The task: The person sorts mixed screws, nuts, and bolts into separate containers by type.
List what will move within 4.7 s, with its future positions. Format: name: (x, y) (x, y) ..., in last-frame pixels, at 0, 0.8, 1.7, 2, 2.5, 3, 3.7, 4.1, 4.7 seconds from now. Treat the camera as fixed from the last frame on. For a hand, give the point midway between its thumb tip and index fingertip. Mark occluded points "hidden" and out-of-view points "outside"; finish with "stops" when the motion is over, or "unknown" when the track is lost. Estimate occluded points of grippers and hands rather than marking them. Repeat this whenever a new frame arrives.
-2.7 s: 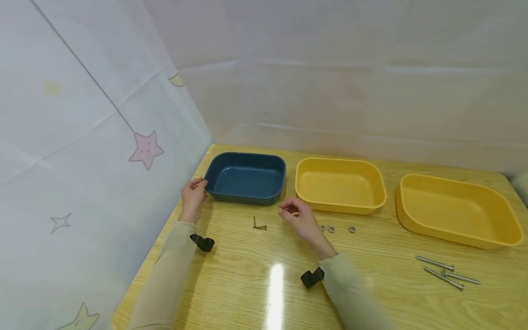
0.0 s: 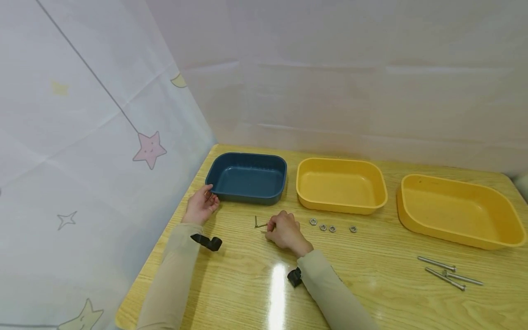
small dark screw: (265, 232) (266, 233) (268, 231) (270, 223) (267, 202) (268, 190) stops
right hand: (261, 235) (263, 234) (267, 226) (267, 219) (265, 206) (265, 195) stops

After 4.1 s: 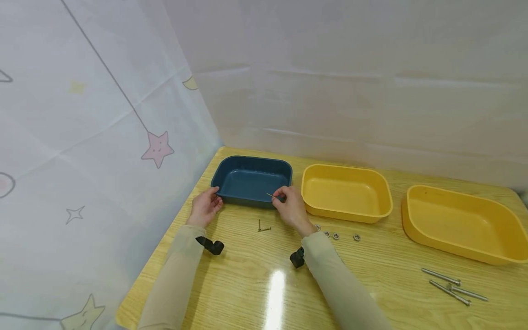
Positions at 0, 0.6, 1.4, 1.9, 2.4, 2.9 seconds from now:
small dark screw: (271, 195) (270, 196) (263, 189) (259, 185) stops

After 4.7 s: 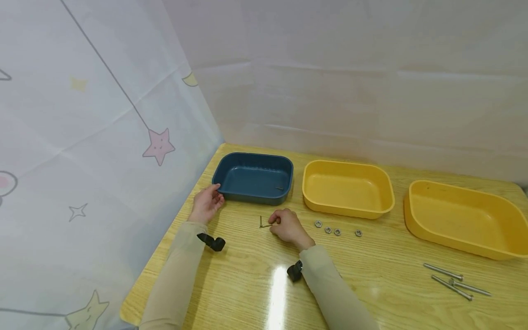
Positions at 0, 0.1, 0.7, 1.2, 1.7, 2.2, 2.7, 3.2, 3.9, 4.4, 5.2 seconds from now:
small dark screw: (266, 226) (266, 226) (266, 227) (267, 226) (267, 225) (267, 224) (268, 223) (269, 219) (273, 207) (275, 193) (273, 188)
right hand: (265, 226) (265, 227) (266, 228) (266, 228) (266, 228) (266, 227) (267, 226) (268, 222) (272, 210) (273, 198) (271, 193)

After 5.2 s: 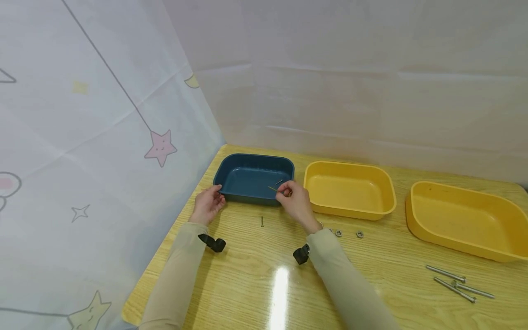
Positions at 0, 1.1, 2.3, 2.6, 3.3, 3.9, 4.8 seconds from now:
right hand: (272, 194) (268, 196) (267, 196) (267, 196) (257, 207) (255, 223) (257, 225)

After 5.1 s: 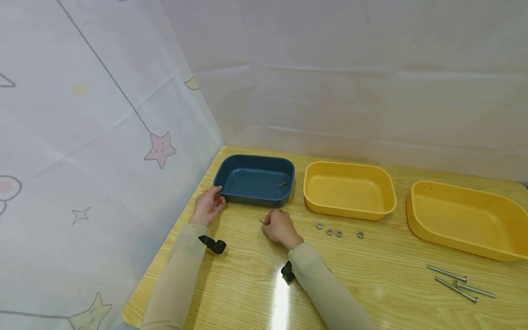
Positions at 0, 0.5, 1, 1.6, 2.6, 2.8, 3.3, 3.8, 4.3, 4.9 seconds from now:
small dark screw: (262, 222) (262, 227) (263, 229) (263, 227) (265, 227) (265, 227) (263, 220) (264, 212) (266, 201) (269, 195)
right hand: (259, 227) (261, 229) (262, 231) (260, 230) (261, 228) (260, 228) (257, 222) (258, 213) (263, 204) (268, 200)

